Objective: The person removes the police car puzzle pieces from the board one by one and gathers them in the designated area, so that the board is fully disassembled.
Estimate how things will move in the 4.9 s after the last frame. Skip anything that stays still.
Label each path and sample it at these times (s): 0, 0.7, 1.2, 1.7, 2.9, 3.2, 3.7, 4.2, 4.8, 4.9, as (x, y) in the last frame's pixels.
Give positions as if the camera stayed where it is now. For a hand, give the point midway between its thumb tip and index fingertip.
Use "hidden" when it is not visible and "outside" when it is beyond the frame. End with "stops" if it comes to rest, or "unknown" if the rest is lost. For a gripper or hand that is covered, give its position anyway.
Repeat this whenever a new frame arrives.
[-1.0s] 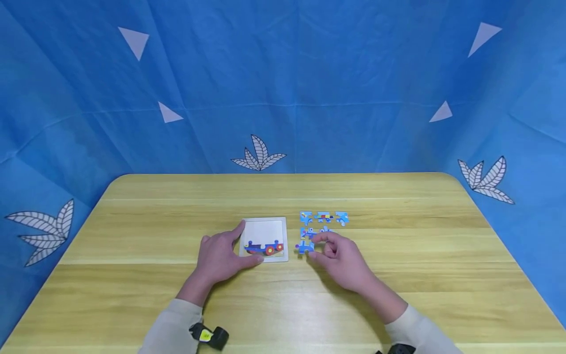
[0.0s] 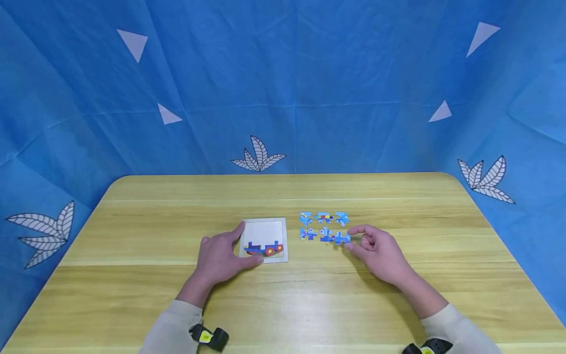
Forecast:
right hand: (347, 239) (351, 235) (349, 235) (349, 234) (332, 243) (326, 247) (309, 249) (289, 250) (271, 245) (269, 243)

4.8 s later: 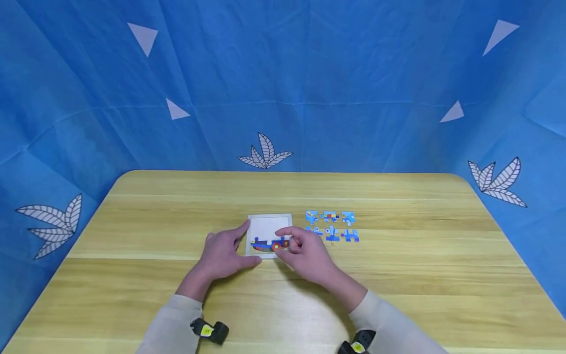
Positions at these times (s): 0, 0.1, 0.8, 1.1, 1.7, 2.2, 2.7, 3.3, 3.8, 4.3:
right hand: (277, 243) (275, 241) (263, 237) (263, 238) stops

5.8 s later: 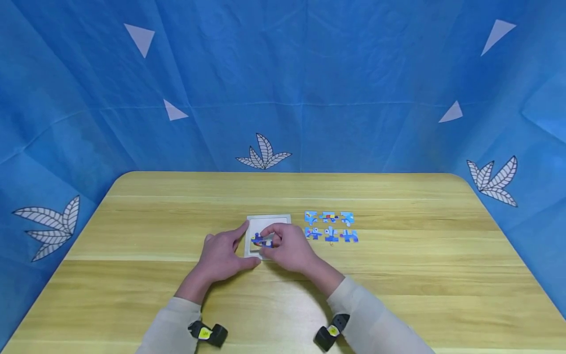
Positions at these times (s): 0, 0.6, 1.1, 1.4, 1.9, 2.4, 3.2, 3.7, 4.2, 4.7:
corner puzzle piece with car bumper: (258, 242) (270, 245) (283, 248) (291, 251) (306, 253) (312, 253) (311, 253) hidden hidden hidden
right hand: (262, 243) (273, 247) (287, 250) (296, 254) (310, 256) (317, 256) (316, 254) (295, 249) (282, 243) (277, 244)

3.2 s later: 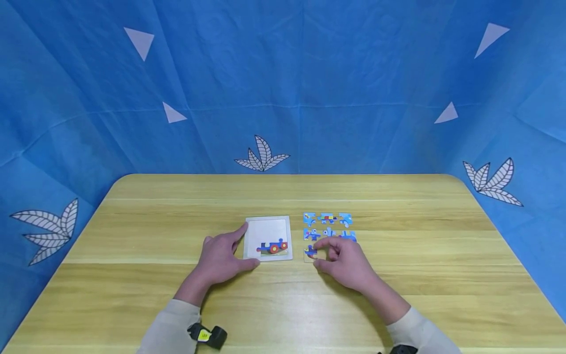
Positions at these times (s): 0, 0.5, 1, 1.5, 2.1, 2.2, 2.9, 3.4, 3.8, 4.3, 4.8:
edge puzzle piece with orange front wheel: (268, 250) (268, 250) (268, 250) (268, 250) (268, 249) (268, 249) (269, 248) (271, 248) (272, 248) (272, 248) (283, 247)
right hand: (314, 255) (294, 250) (281, 244) (276, 245) (276, 247) (276, 248) (276, 247) (280, 246) (276, 249) (277, 249) (287, 247)

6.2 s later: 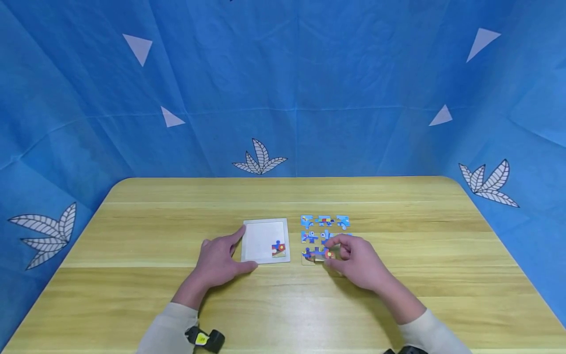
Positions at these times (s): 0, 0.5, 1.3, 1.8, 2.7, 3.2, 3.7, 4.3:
right hand: (326, 254) (333, 256) (334, 259) (330, 255) (288, 252) (282, 250) stops

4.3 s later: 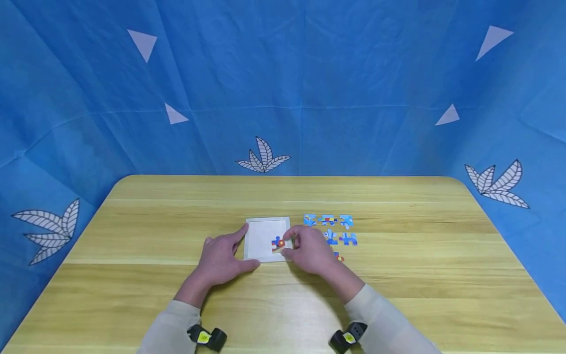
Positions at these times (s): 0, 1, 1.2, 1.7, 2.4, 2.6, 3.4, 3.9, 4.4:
corner puzzle piece with orange rear wheel: (278, 244) (279, 242) (282, 241) (295, 240) (322, 243) (332, 244) (350, 252) (354, 257) hidden
right hand: (284, 245) (284, 245) (288, 244) (302, 243) (327, 246) (337, 248) (356, 254) (359, 259) unknown

